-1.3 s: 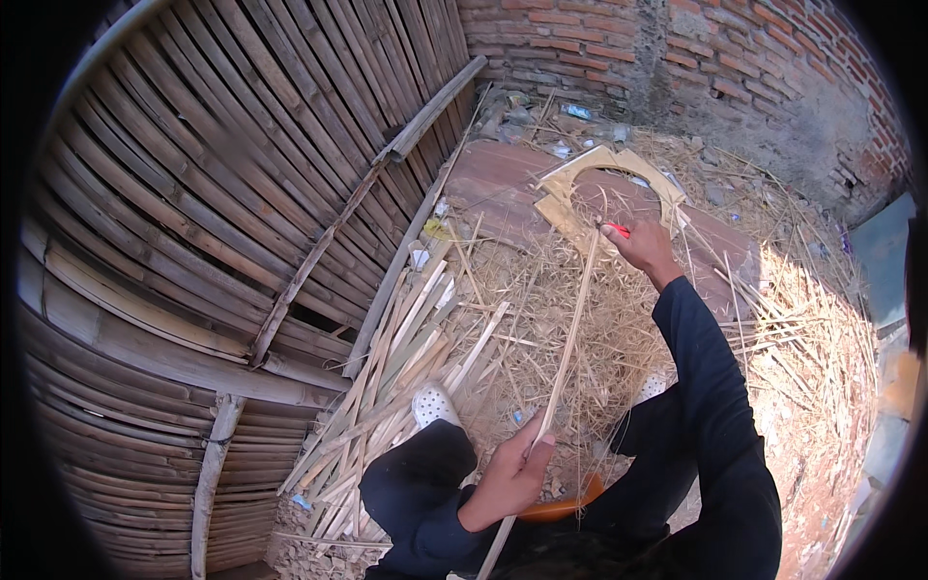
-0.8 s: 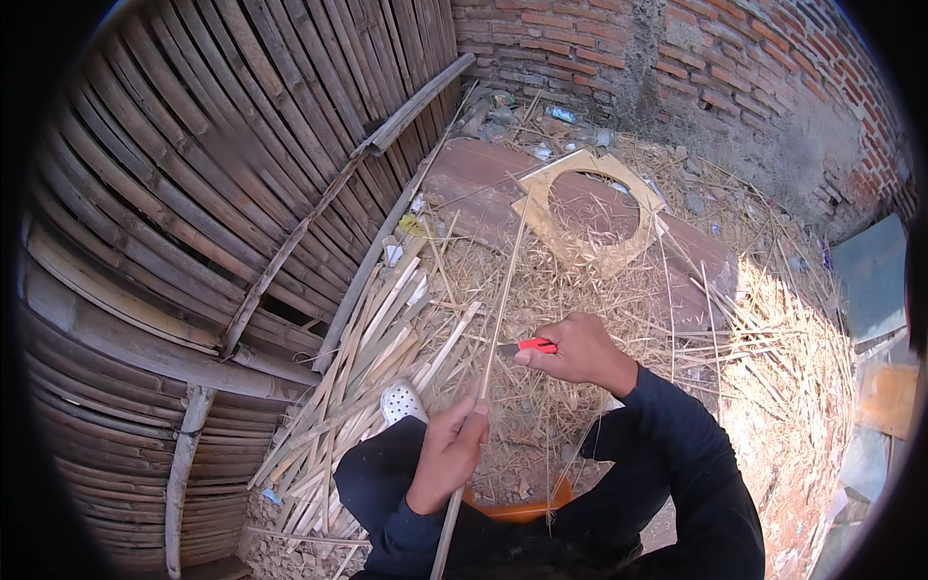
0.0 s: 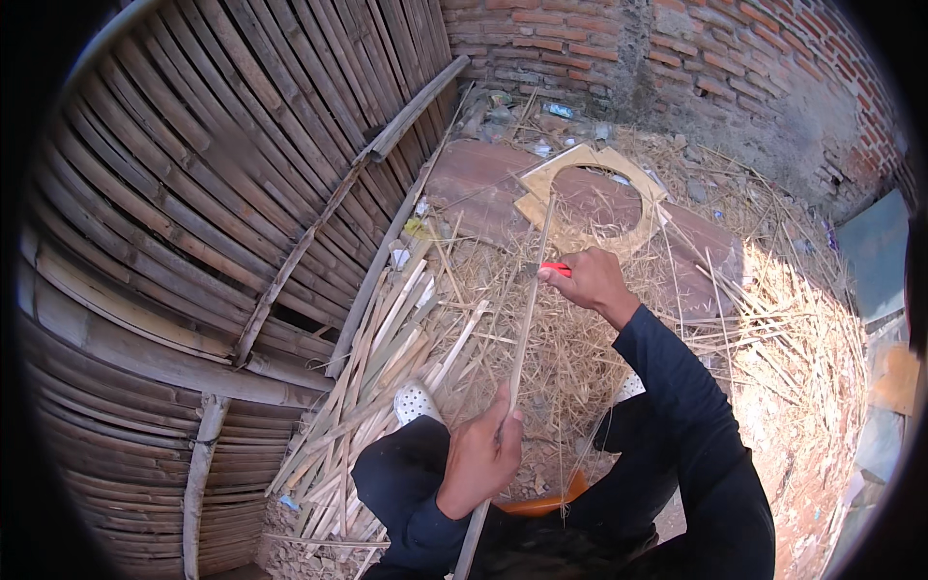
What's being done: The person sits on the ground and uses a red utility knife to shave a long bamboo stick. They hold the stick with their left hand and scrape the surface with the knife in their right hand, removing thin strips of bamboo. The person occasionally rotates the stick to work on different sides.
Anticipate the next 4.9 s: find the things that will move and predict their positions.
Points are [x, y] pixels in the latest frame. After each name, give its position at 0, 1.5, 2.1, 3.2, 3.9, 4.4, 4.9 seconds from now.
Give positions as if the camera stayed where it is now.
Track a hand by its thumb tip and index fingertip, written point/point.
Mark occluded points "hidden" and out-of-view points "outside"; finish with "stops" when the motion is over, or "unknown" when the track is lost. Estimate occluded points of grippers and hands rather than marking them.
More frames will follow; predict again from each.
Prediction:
long bamboo stick: [516, 374] [507, 378] [493, 374] [505, 360] [490, 386] [500, 381] [511, 387]
red utility knife: [558, 270] [545, 294] [611, 232] [546, 281] [576, 276] [531, 338] [556, 263]
left hand: [515, 418]/[504, 384] [509, 414]/[504, 382] [487, 413]/[498, 397] [496, 412]/[511, 388] [489, 417]/[490, 390] [499, 413]/[499, 383] [512, 434]/[509, 401]
right hand: [532, 284]/[562, 285] [525, 304]/[557, 301] [597, 230]/[618, 261] [526, 294]/[557, 287] [562, 281]/[591, 295] [510, 362]/[548, 341] [539, 263]/[569, 270]

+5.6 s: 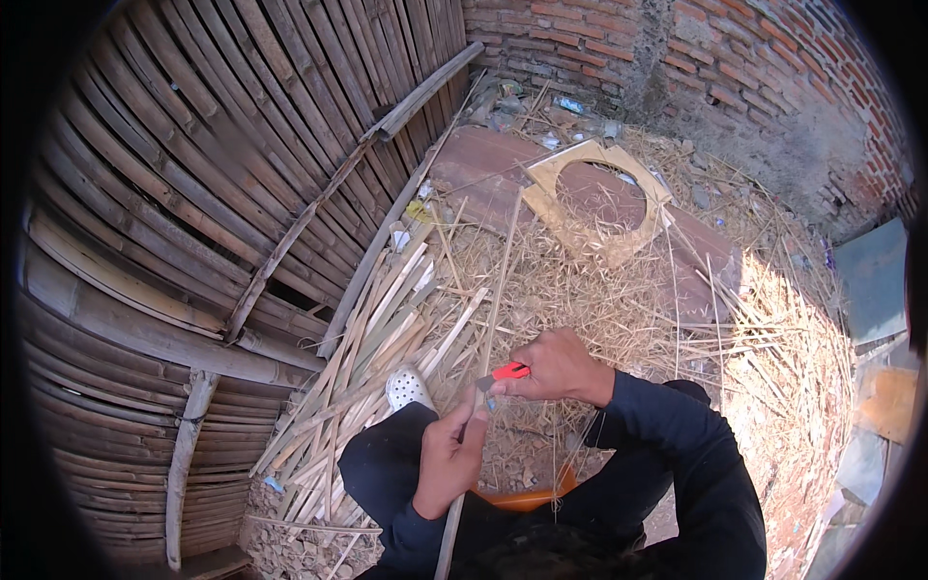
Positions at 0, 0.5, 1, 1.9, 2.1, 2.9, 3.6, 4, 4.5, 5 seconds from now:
long bamboo stick: [484, 370] [485, 373] [541, 384] [503, 373] [501, 369] [493, 360] [497, 372] [533, 385] [501, 349] [523, 355]
red utility knife: [512, 371] [519, 330] [620, 216] [528, 345] [530, 327] [529, 351] [534, 298] [603, 226] [537, 350] [564, 274]
left hand: [480, 415]/[478, 382] [485, 411]/[481, 387] [517, 441]/[517, 410] [502, 409]/[499, 380] [506, 416]/[499, 386] [488, 411]/[487, 380] [501, 418]/[496, 387] [525, 450]/[526, 414] [488, 405]/[500, 385] [508, 405]/[519, 386]
right hand: [494, 383]/[530, 365] [499, 347]/[537, 335] [608, 210]/[627, 238] [507, 358]/[543, 349] [516, 326]/[549, 322] [512, 355]/[548, 346] [518, 305]/[550, 300] [597, 216]/[615, 240] [520, 354]/[554, 344] [536, 291]/[566, 297]

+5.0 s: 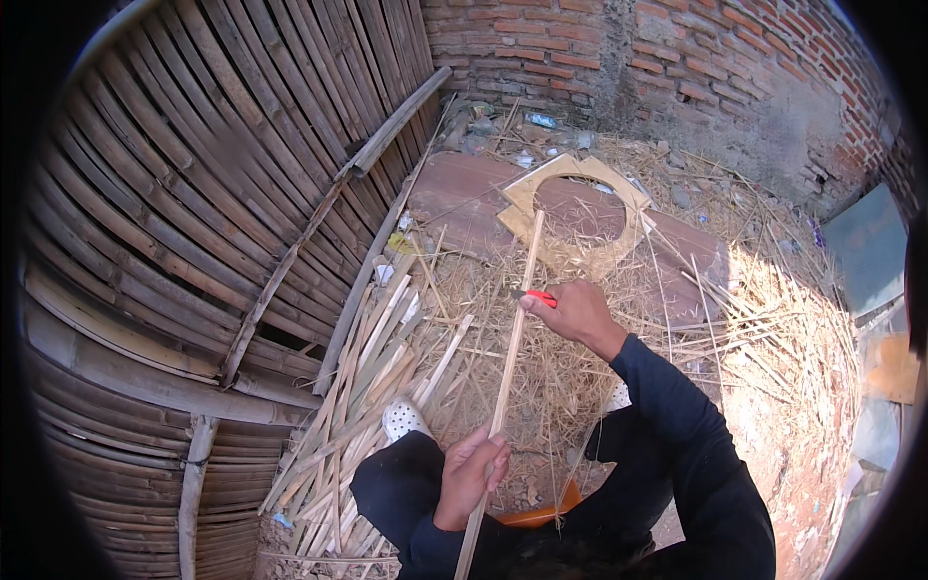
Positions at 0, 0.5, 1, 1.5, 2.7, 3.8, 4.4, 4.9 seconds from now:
long bamboo stick: [506, 383] [491, 380] [526, 393] [569, 399] [489, 383] [545, 390] [517, 385] [509, 397]
red utility knife: [542, 297] [524, 338] [585, 247] [644, 242] [523, 352] [593, 258] [565, 295] [551, 270]
left hand: [495, 432]/[506, 412] [483, 435]/[495, 411] [511, 456]/[524, 433] [527, 480]/[544, 455] [481, 444]/[499, 425] [526, 449]/[537, 439] [521, 400]/[524, 396] [515, 419]/[510, 409]
right hand: [515, 318]/[548, 320] [503, 360]/[535, 342] [565, 253]/[593, 263] [623, 232]/[639, 265] [509, 356]/[545, 340] [563, 257]/[563, 282] [543, 305]/[576, 302] [533, 276]/[569, 272]

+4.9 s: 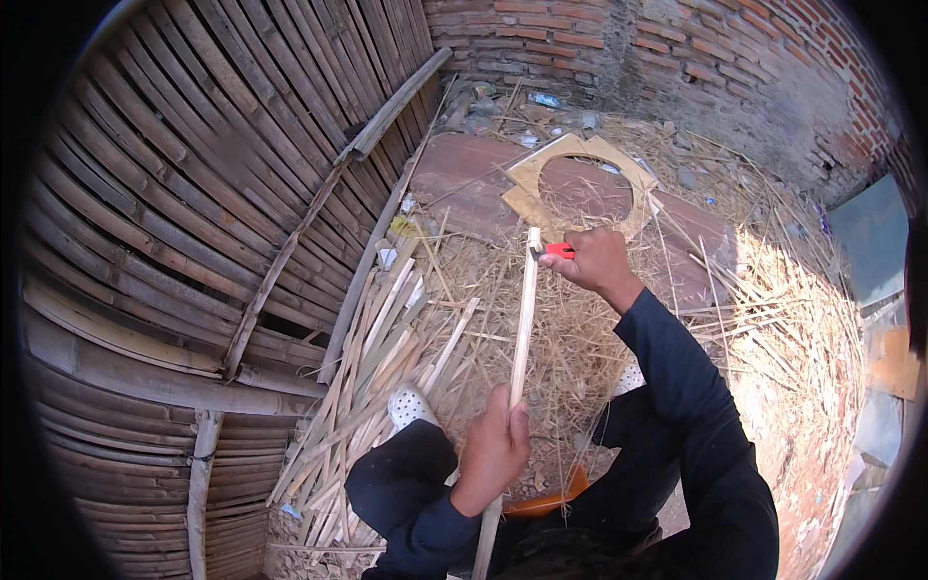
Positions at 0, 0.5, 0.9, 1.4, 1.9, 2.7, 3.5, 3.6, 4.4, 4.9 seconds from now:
long bamboo stick: [518, 384] [510, 383] [544, 369] [495, 364] [499, 357] [613, 430] [507, 367] [507, 365] [541, 380] [519, 373]
red utility knife: [560, 251] [565, 249] [616, 200] [523, 318] [533, 289] [655, 204] [537, 333] [531, 344] [593, 214] [624, 231]
left hand: [524, 407]/[519, 397] [518, 404]/[521, 392] [538, 416]/[547, 406] [507, 412]/[507, 391] [516, 425]/[506, 400] [571, 471]/[577, 447] [512, 415]/[523, 394] [510, 413]/[523, 395] [541, 442]/[552, 428] [520, 432]/[540, 434]
right hand: [541, 257]/[578, 253] [546, 241]/[551, 273] [583, 197]/[590, 223] [498, 341]/[533, 323] [510, 309]/[549, 291] [635, 200]/[648, 228] [513, 360]/[554, 336] [511, 367]/[550, 339] [569, 219]/[597, 224] [606, 230]/[633, 254]

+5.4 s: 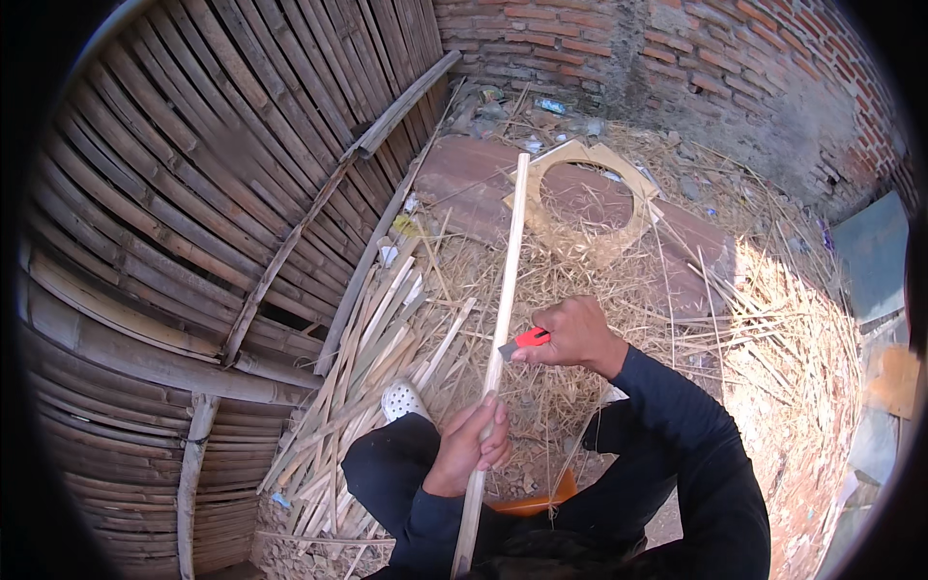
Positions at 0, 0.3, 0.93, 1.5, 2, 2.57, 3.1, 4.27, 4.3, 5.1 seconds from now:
long bamboo stick: [497, 355] [498, 358] [544, 386] [484, 362] [478, 377] [518, 395] [477, 376] [472, 386] [472, 385] [488, 382]
red utility knife: [534, 338] [534, 324] [635, 231] [517, 346] [506, 360] [584, 230] [568, 275] [550, 408] [558, 410] [525, 314]
left hand: [486, 396]/[501, 418] [487, 394]/[496, 419] [521, 438]/[522, 466] [474, 405]/[489, 424] [484, 418]/[485, 437] [512, 444]/[510, 457] [482, 415]/[487, 425] [491, 412]/[492, 408] [490, 412]/[490, 407] [492, 420]/[497, 404]
right hand: [514, 361]/[551, 336] [512, 350]/[551, 324] [621, 219]/[635, 252] [499, 369]/[536, 347] [491, 372]/[523, 351] [569, 228]/[595, 246] [563, 292]/[586, 276] [548, 424]/[571, 401] [557, 422]/[580, 399] [503, 343]/[534, 332]

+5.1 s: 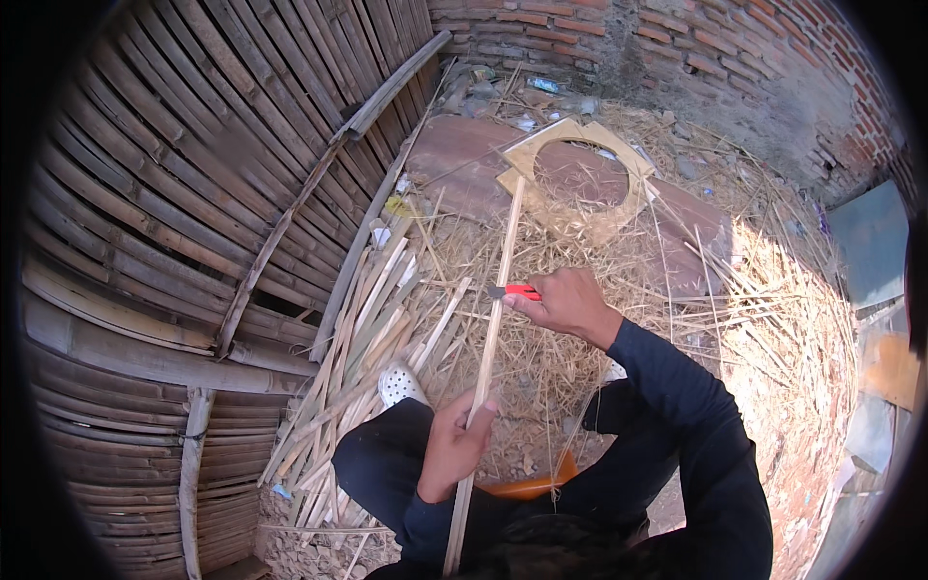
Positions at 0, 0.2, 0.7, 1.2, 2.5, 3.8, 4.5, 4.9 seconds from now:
long bamboo stick: [487, 362] [477, 367] [487, 365] [500, 345] [509, 388] [529, 395] [515, 372] [488, 354]
red utility knife: [523, 291] [505, 331] [517, 297] [581, 253] [633, 193] [593, 195] [559, 244] [518, 335]
left hand: [492, 402]/[497, 386] [486, 410]/[487, 402] [486, 433]/[482, 413] [503, 415]/[502, 387] [509, 476]/[499, 431] [530, 477]/[523, 428] [513, 390]/[527, 400] [485, 365]/[497, 383]
right hand: [501, 322]/[532, 310] [494, 334]/[526, 320] [510, 293]/[542, 286] [557, 263]/[579, 273] [621, 188]/[624, 220] [584, 188]/[605, 211] [534, 241]/[543, 272] [502, 351]/[539, 331]

